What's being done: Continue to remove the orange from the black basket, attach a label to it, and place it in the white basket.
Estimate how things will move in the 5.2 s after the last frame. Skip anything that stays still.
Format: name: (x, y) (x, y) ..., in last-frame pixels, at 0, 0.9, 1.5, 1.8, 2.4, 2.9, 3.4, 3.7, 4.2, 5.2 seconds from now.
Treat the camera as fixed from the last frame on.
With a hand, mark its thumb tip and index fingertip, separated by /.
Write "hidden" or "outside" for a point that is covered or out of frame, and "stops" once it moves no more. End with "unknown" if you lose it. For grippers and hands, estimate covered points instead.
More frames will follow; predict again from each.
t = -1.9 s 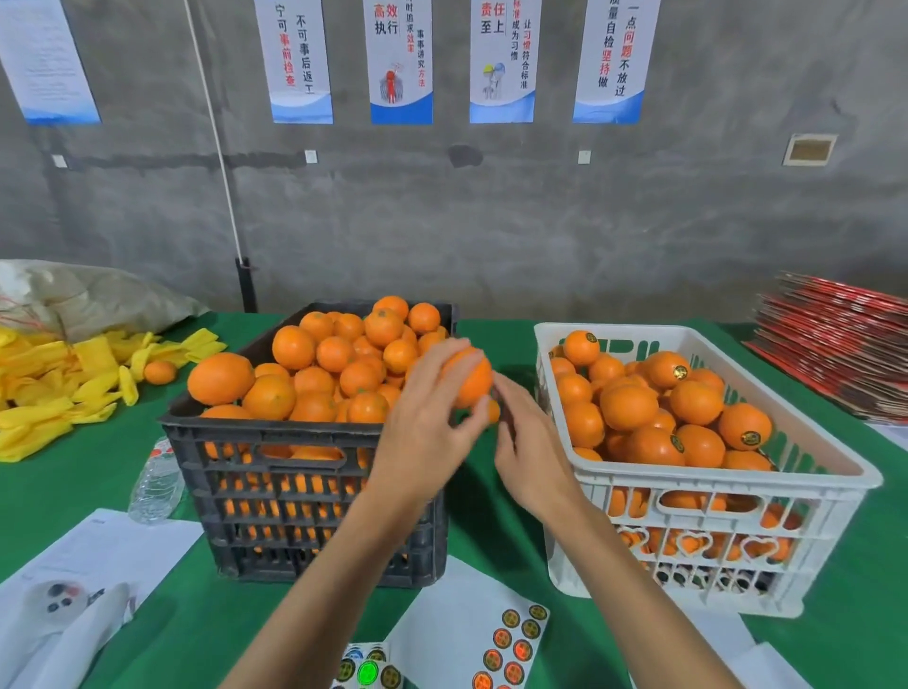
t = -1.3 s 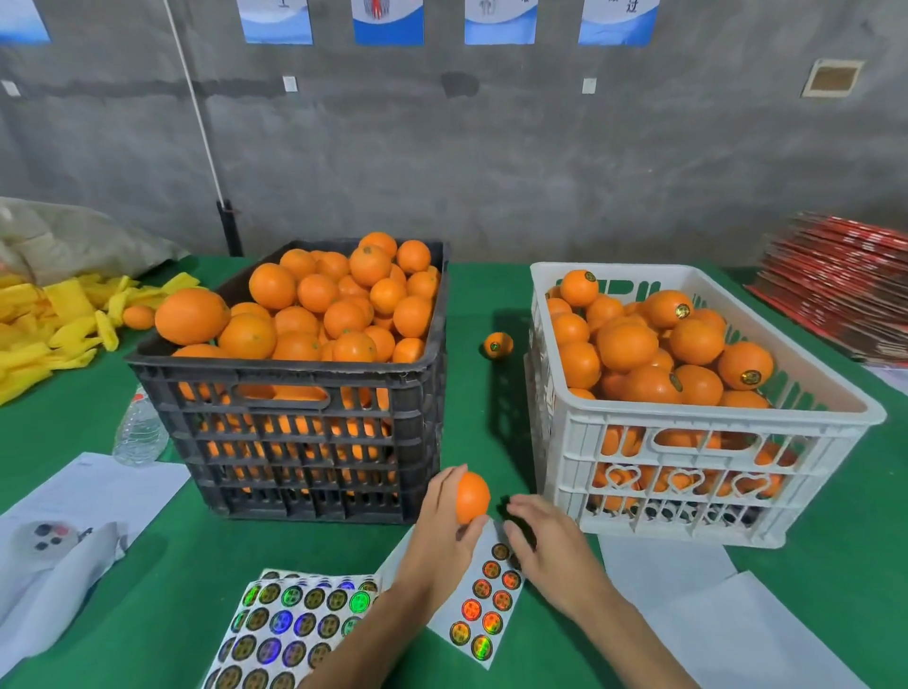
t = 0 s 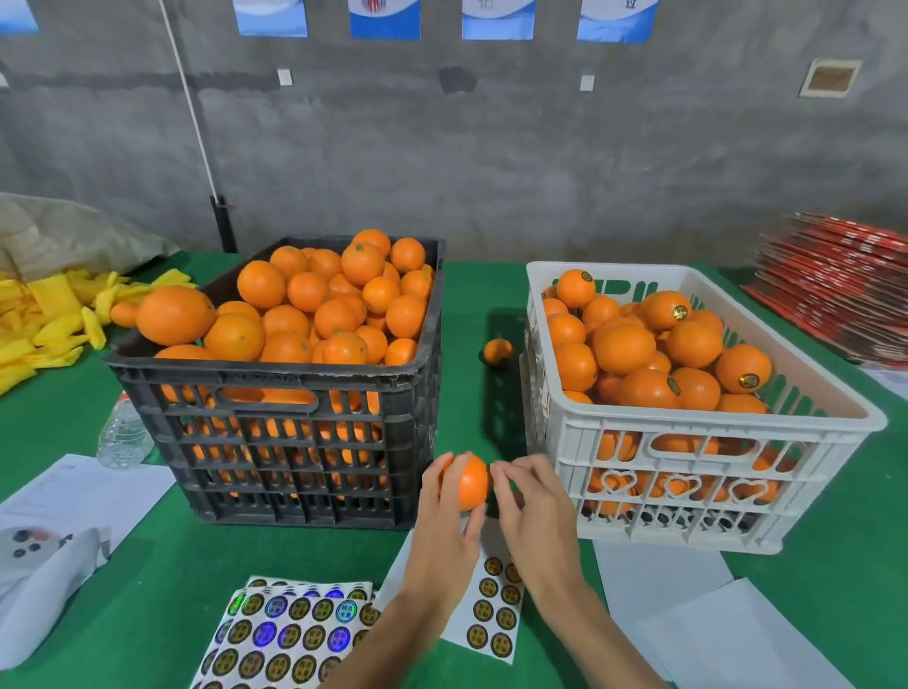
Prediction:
orange: (470, 482) (577, 303) (588, 303) stops
orange: hidden hidden (495, 336) (479, 487) (466, 508) (472, 449) (546, 315) (641, 287) hidden hidden
orange: hidden hidden hidden hidden hidden hidden hidden (412, 283) (427, 262) (456, 507)
left hand: (477, 501)/(471, 453) (359, 359)/(351, 333) (495, 361)/(497, 306) (473, 507)/(482, 459) (466, 528)/(467, 480) (484, 471)/(468, 419) (518, 346)/(529, 284) (398, 305)/(411, 269) (443, 285)/(424, 228) (488, 521)/(448, 488)
right hand: (499, 475)/(491, 473) (563, 305)/(562, 287) (499, 347)/(514, 307) (487, 508)/(486, 468) (485, 577)/(484, 561) (494, 455)/(493, 445) (527, 320)/(565, 285) (624, 318)/(624, 280) (565, 302)/(557, 272) (488, 575)/(502, 524)

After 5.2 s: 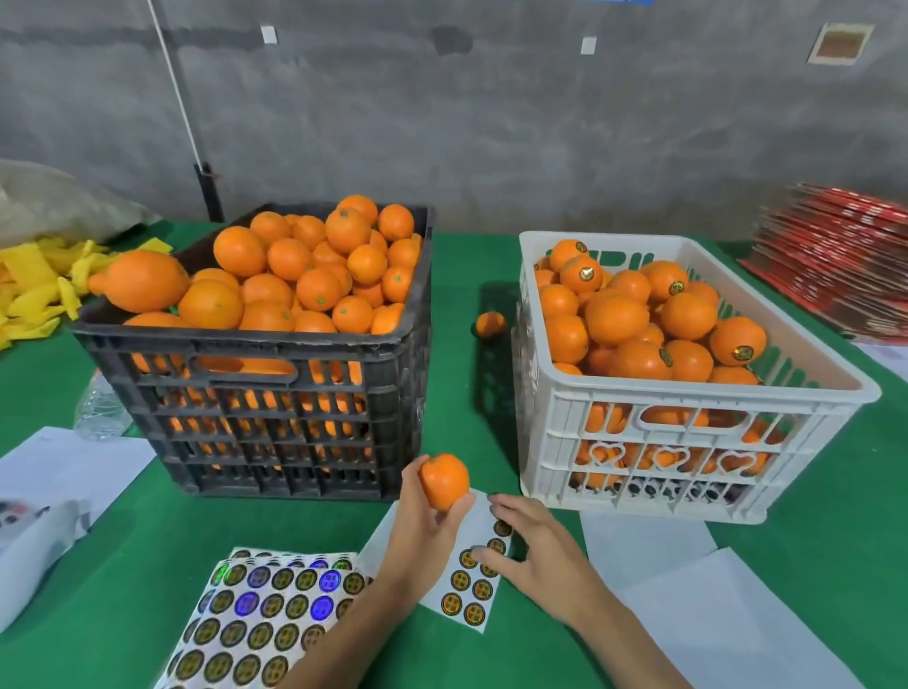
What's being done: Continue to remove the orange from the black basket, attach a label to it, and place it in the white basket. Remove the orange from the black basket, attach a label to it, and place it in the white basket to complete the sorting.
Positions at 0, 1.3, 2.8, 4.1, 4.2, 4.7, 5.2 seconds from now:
orange: (444, 480) (530, 293) (722, 287) stops
orange: hidden hidden (458, 484) (464, 414) (468, 375) (556, 255) hidden
left hand: (475, 493)/(435, 461) (505, 328)/(503, 257) (477, 501)/(453, 456) (487, 434)/(456, 386) (488, 396)/(457, 342) (462, 260)/(454, 218) (361, 261)/(348, 217)
right hand: (473, 547)/(489, 497) (507, 291)/(549, 258) (496, 517)/(498, 495) (493, 412)/(488, 403) (498, 378)/(489, 368) (546, 252)/(573, 281) (563, 261)/(562, 236)

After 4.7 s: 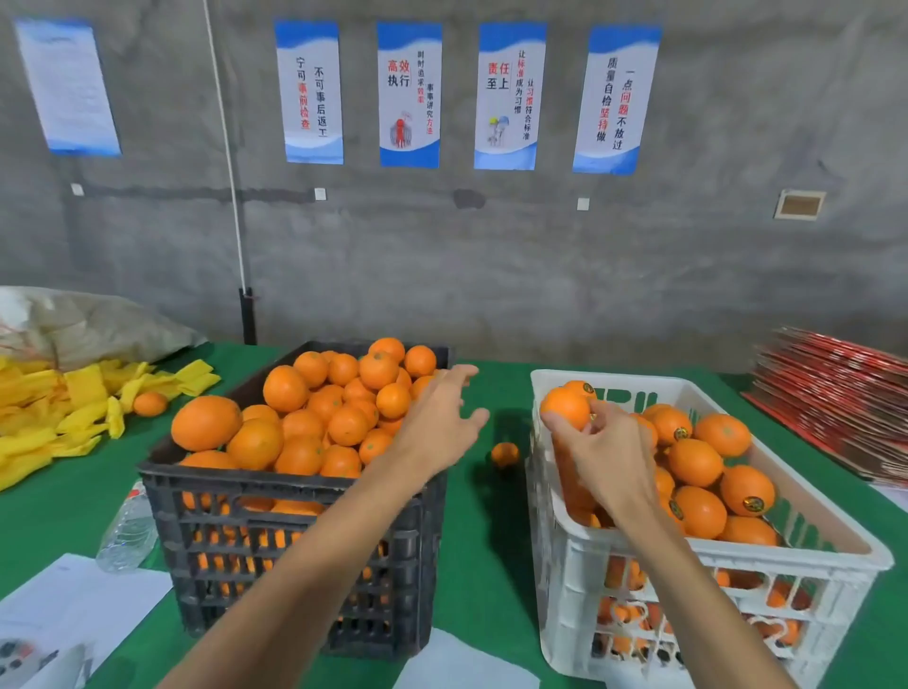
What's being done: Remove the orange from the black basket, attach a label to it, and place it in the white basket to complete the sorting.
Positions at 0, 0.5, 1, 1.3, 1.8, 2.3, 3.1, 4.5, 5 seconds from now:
orange: hidden (379, 386) (504, 485) (475, 623) (467, 614) (480, 561) (627, 385) (612, 391) (612, 391)
orange: hidden hidden hidden hidden hidden hidden hidden (487, 597) (468, 609)
partly used white sticker sheet: (463, 671) (463, 671) (463, 671) (463, 671) outside outside stops
left hand: (482, 409)/(475, 372) (392, 404)/(383, 364) (517, 521)/(503, 465) (486, 648)/(477, 592) (480, 638)/(466, 581) (496, 589)/(473, 533) (327, 444)/(327, 428) (490, 629)/(476, 567) (480, 634)/(450, 579)
right hand: (556, 407)/(581, 433) (571, 415)/(569, 392) (519, 529)/(530, 486) (506, 677)/(500, 627) outside/(512, 683) (510, 586)/(513, 556) (606, 425)/(603, 374) (501, 633)/(507, 577) outside

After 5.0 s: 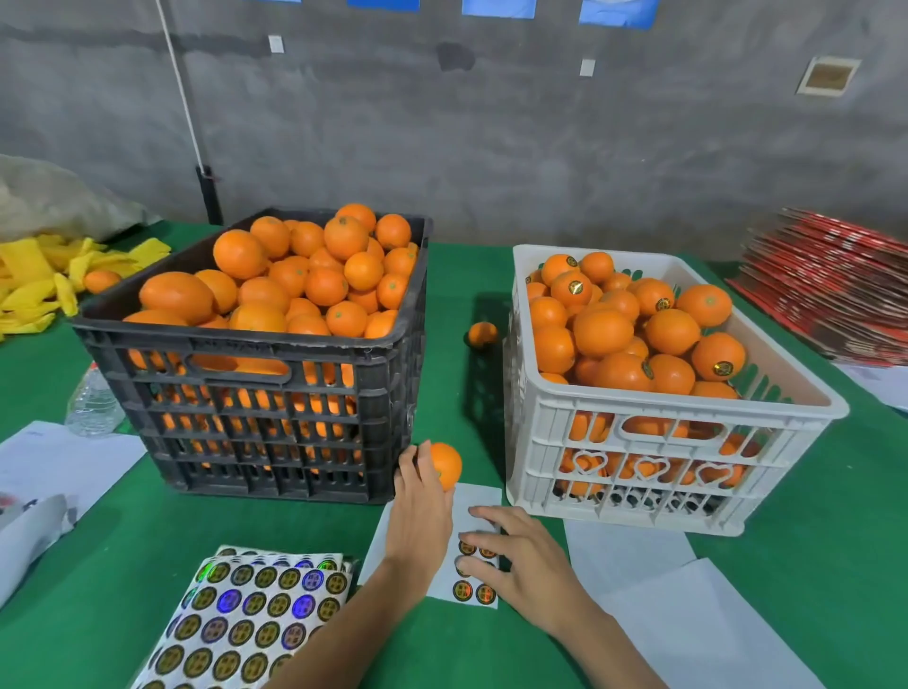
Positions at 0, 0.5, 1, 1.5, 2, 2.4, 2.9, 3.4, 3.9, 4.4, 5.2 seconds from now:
orange: (441, 466) (440, 466) (452, 382) (552, 283) (612, 330) (663, 369) stops
orange: (345, 237) (345, 237) (345, 237) (345, 237) (348, 233) (350, 236) (459, 221) (463, 473) (445, 481) (438, 482) (465, 364)
partly used white sticker sheet: (436, 544) (436, 550) (452, 514) (452, 514) (452, 514) (452, 514) (452, 514) (452, 514) (441, 521) (430, 532) (449, 542)
left hand: (451, 484)/(423, 439) (452, 483)/(423, 438) (462, 404)/(434, 357) (474, 298)/(478, 254) (365, 241)/(340, 198) (363, 246)/(346, 213) (474, 252)/(440, 175) (490, 492)/(452, 448) (470, 499)/(432, 460) (464, 500)/(424, 462) (475, 369)/(467, 341)
right hand: (458, 561)/(458, 535) (463, 534)/(461, 544) (472, 390)/(473, 376) (536, 292)/(571, 260) (544, 288)/(553, 259) (539, 287)/(543, 260) (477, 264)/(499, 211) (483, 501)/(486, 454) (480, 532)/(485, 518) (468, 534)/(477, 524) (482, 362)/(488, 355)

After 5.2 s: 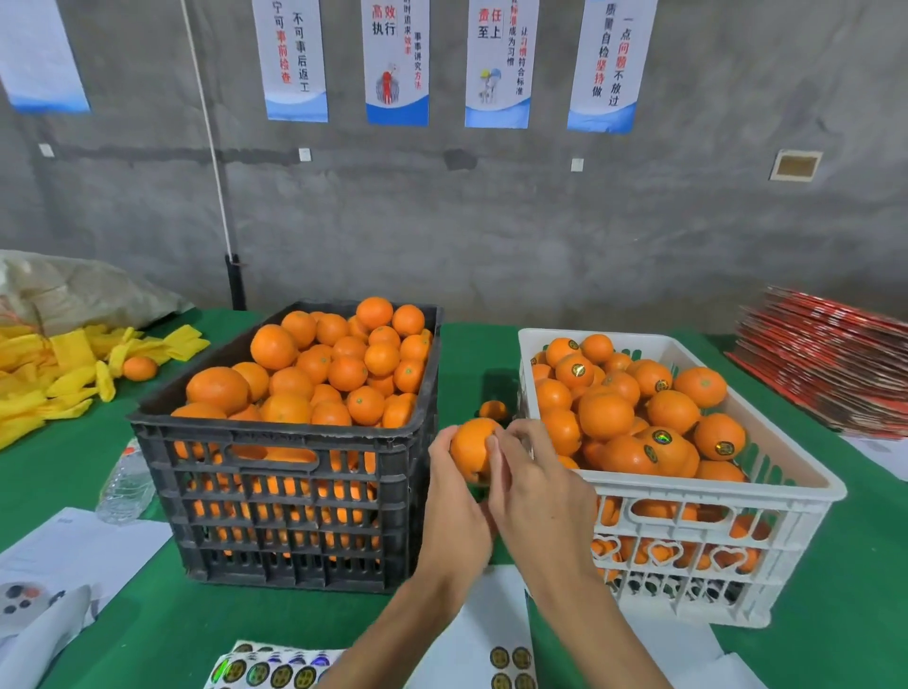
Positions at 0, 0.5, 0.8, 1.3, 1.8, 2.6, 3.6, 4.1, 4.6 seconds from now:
orange: (478, 449) (569, 346) (580, 360) (577, 368) stops
orange: hidden hidden hidden (426, 314) (485, 454) (456, 571) (450, 577) stops
partly used white sticker sheet: (468, 632) (468, 632) (468, 632) (468, 632) (468, 632) (453, 617) (446, 620) stops
left hand: (487, 455)/(480, 429) (501, 363)/(506, 321) (393, 361)/(402, 329) (440, 331)/(431, 292) (510, 475)/(494, 429) (471, 589)/(452, 541) (465, 596)/(452, 546) stops
right hand: (494, 449)/(499, 441) (555, 358)/(593, 317) (597, 383)/(595, 355) (517, 360)/(505, 332) (509, 491)/(506, 442) (479, 656)/(485, 627) (478, 637)/(489, 648) (485, 664)/(490, 634) (488, 667)/(490, 646)

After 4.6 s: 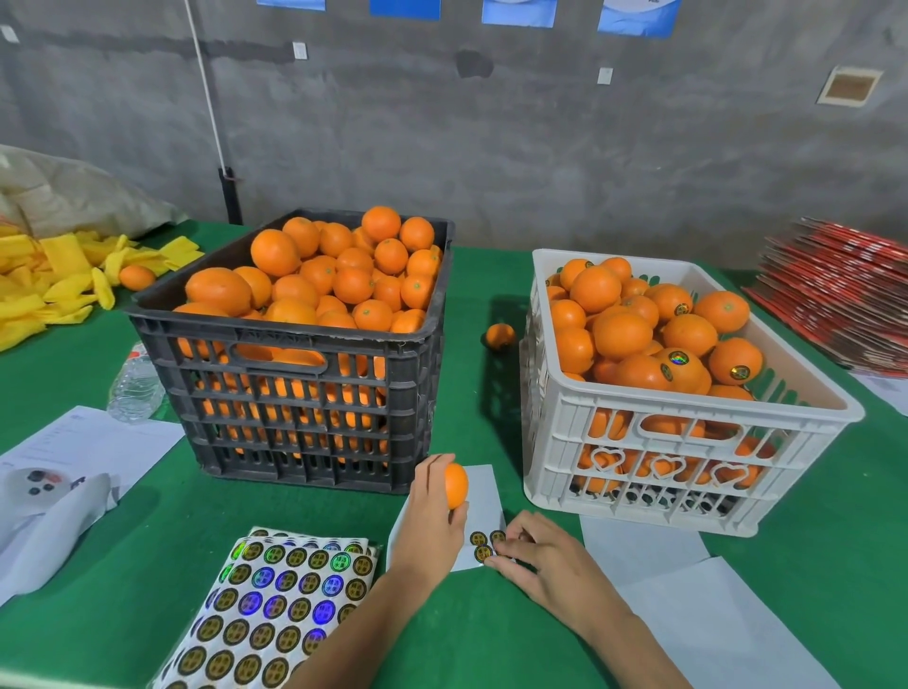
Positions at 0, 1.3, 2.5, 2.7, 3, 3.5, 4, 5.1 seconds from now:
orange: (450, 484) (591, 284) hidden hidden hidden hidden hidden hidden
orange: hidden hidden (462, 251) (507, 321) (483, 465) (467, 481) (467, 482) (633, 273)
partly used white sticker sheet: (447, 521) (477, 506) (477, 506) (477, 506) (477, 506) (476, 522) (487, 481) (487, 481)
left hand: (465, 501)/(452, 455) (574, 330)/(584, 244) (469, 270)/(455, 216) (502, 341)/(500, 289) (490, 484)/(481, 436) (482, 500)/(462, 455) (482, 503)/(463, 455) (506, 262)/(509, 250)
right hand: (489, 559)/(491, 542) (571, 289)/(605, 260) (475, 261)/(487, 237) (513, 334)/(524, 305) (502, 487)/(502, 451) (508, 568)/(503, 542) (520, 540)/(513, 546) (622, 281)/(647, 258)

